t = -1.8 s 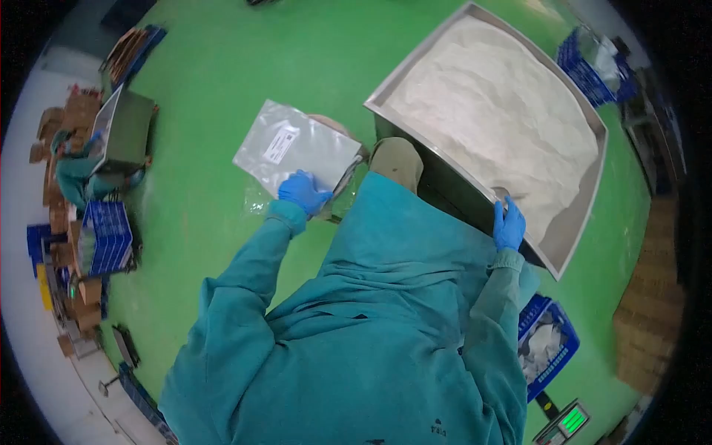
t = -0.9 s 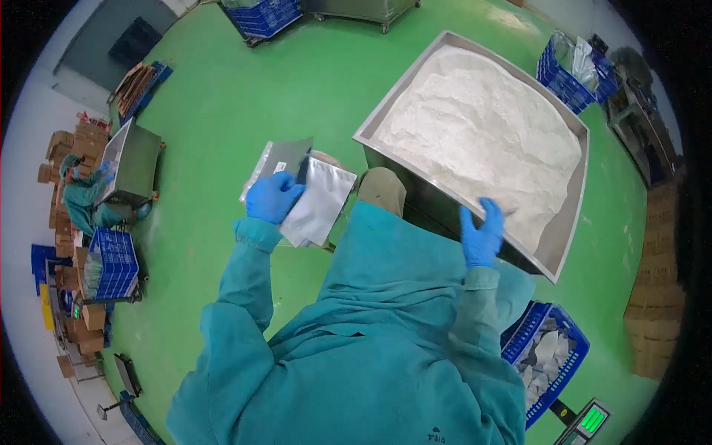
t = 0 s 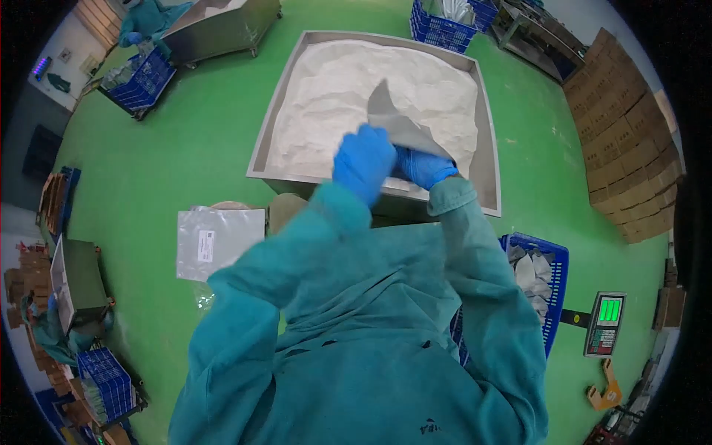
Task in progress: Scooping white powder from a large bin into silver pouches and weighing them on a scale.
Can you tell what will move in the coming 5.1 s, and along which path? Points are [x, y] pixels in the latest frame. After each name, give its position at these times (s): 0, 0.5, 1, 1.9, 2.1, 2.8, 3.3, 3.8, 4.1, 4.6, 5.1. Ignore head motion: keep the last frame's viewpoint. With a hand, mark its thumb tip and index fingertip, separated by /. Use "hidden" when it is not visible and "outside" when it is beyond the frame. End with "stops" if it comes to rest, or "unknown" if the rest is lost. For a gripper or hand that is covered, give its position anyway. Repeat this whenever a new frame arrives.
metal scoop: [413, 187] [415, 189] [402, 203] [510, 286] [509, 369] [516, 247] [390, 208] [413, 180] [396, 158] [393, 95] [389, 131]
silver foil pouch: [400, 125] [368, 118] [366, 121] [418, 153] [412, 156] [374, 139] [371, 150] [368, 153] [376, 159] [362, 180] [359, 157]
left hand: [372, 151]/[373, 151] [348, 137]/[348, 132] [343, 143]/[343, 139] [373, 162]/[376, 144] [372, 163]/[374, 146] [346, 142]/[350, 128] [355, 156]/[359, 141] [362, 160]/[363, 148] [377, 168]/[372, 159] [364, 188]/[367, 175] [346, 153]/[349, 148]
right hand: [388, 146]/[386, 132] [426, 179]/[432, 174] [419, 191]/[425, 195] [515, 318]/[508, 321] [519, 384]/[515, 389] [533, 265]/[534, 264] [392, 200]/[396, 203] [430, 162]/[435, 166] [409, 142]/[414, 143] [390, 92]/[397, 93] [397, 116]/[401, 121]

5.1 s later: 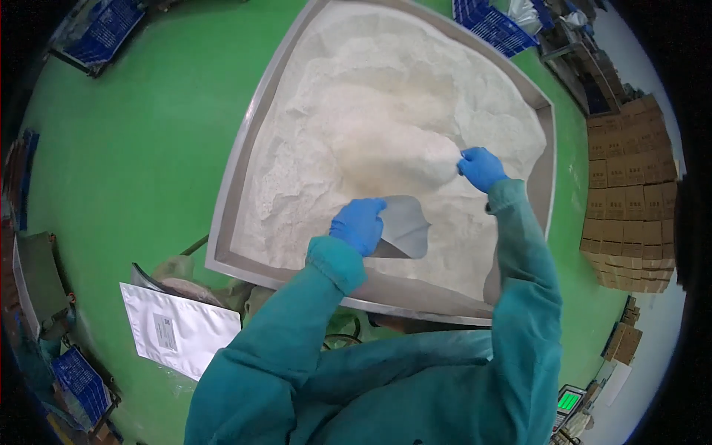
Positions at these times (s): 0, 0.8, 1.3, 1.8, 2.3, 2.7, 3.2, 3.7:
metal scoop: [432, 162] [411, 178] [435, 182] [455, 201] [453, 223] [451, 239] stops
silver foil pouch: [395, 226] [395, 241] [391, 232] [385, 227] [393, 228] [391, 283] [456, 278] [559, 383]
left hand: [376, 215]/[381, 202] [381, 239]/[390, 228] [370, 228]/[378, 218] [367, 228]/[375, 215] [361, 231]/[363, 222] [369, 314]/[371, 305] [442, 349]/[463, 315] [394, 209]/[386, 202]
right hand: [459, 162]/[460, 165] [425, 175]/[428, 175] [473, 184]/[474, 184] [488, 223]/[489, 216] [440, 239]/[443, 241] [458, 322]/[457, 313] [491, 346]/[493, 331] [589, 381]/[588, 377]

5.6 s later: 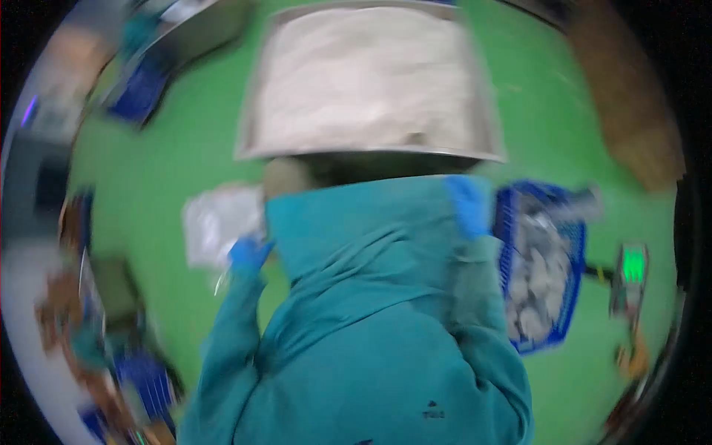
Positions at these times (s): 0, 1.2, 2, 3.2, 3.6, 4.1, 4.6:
metal scoop: [417, 138] [417, 138] [417, 138] [417, 138] [417, 138] [417, 138] [386, 168]
silver foil pouch: [224, 226] hidden [503, 159] [329, 110] [363, 76] [338, 77] [339, 83]
left hand: [270, 243]/[257, 245] [306, 175]/[303, 167] [417, 154]/[415, 153] [275, 126]/[278, 115] [317, 90]/[320, 78] [338, 106]/[337, 94] [348, 112]/[351, 101]
right hand: [452, 188]/[451, 183] [365, 180]/[367, 170] [428, 167]/[426, 150] [591, 193]/[593, 202] [416, 112]/[412, 119] [433, 129]/[441, 120] [394, 171]/[400, 175]

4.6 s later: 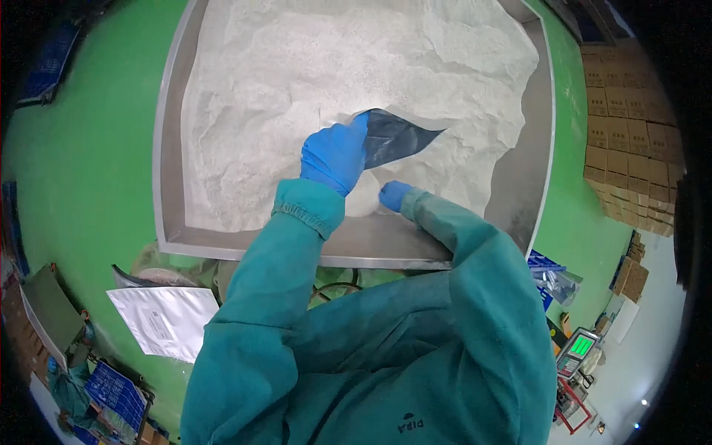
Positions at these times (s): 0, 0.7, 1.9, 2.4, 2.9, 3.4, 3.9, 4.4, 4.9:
metal scoop: [373, 191] [415, 156] [379, 145] [367, 107] [414, 129] [422, 135] [427, 140] stops
silver foil pouch: [387, 136] [402, 170] [372, 174] [353, 198] [367, 171] [379, 176] [412, 166] [410, 300] [576, 398]
left hand: [356, 141]/[364, 117] [385, 177]/[385, 155] [353, 166]/[352, 155] [366, 224]/[373, 193] [345, 168]/[347, 154] [351, 182]/[355, 172] [327, 189]/[332, 186] [410, 310]/[424, 302] [381, 287]/[392, 258]
right hand: [382, 195]/[387, 196] [453, 145]/[459, 140] [411, 141]/[420, 137] [371, 120]/[378, 119] [461, 125]/[469, 121] [434, 154]/[455, 144] [433, 215]/[437, 211] [427, 290]/[431, 276] [576, 381]/[580, 370]

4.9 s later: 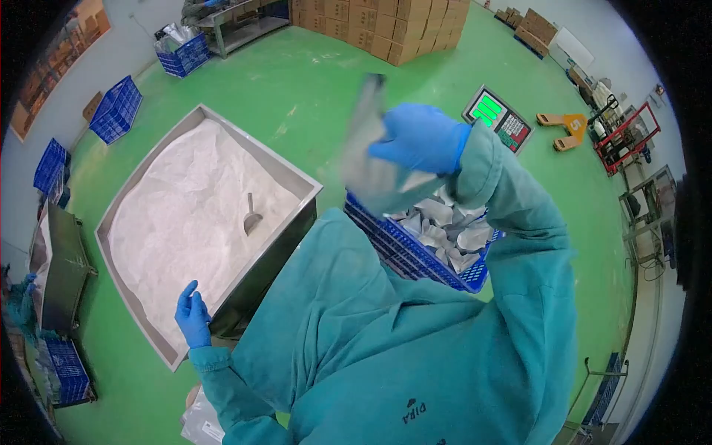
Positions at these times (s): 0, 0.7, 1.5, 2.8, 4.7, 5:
silver foil pouch: [376, 156] [412, 154] [428, 152] stops
silver foil pouch: [202, 421] [202, 421] [202, 421] [219, 365] [178, 271] [192, 286]
left hand: [194, 295]/[191, 284] [193, 292]/[192, 284] [233, 297]/[244, 282] [240, 353]/[238, 357] [159, 307]/[148, 295] [173, 317]/[166, 307]
right hand: [377, 153]/[395, 141] [419, 137]/[422, 140] [288, 247]/[286, 224] [254, 328]/[254, 321] [243, 227]/[246, 227] [401, 131]/[401, 129]

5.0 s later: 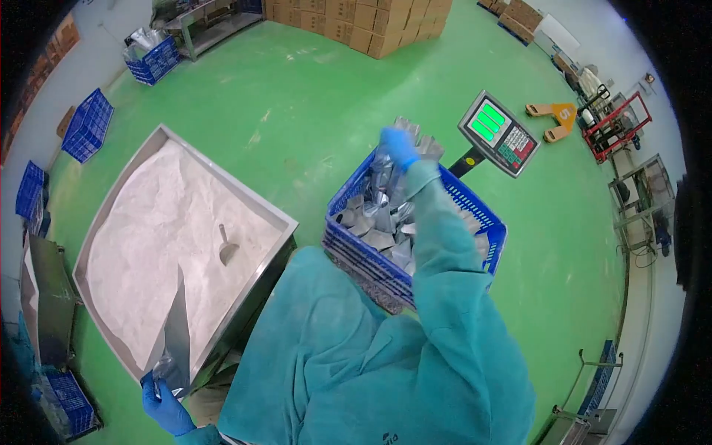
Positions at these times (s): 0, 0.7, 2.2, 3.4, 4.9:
metal scoop: [227, 250] [227, 250] [231, 293] [187, 283] [155, 286]
silver foil pouch: [427, 152] [420, 169] [216, 252] [216, 252] hidden
silver foil pouch: [172, 339] [167, 343] [153, 310] [162, 327] [166, 326]
left hand: [160, 382]/[151, 371] [154, 384]/[144, 369] [172, 306]/[163, 297] [192, 321]/[182, 310] [181, 324]/[177, 315]
right hand: [384, 143]/[383, 140] [440, 132]/[437, 135] [237, 274]/[240, 266] [190, 268]/[200, 264] [147, 257]/[153, 245]

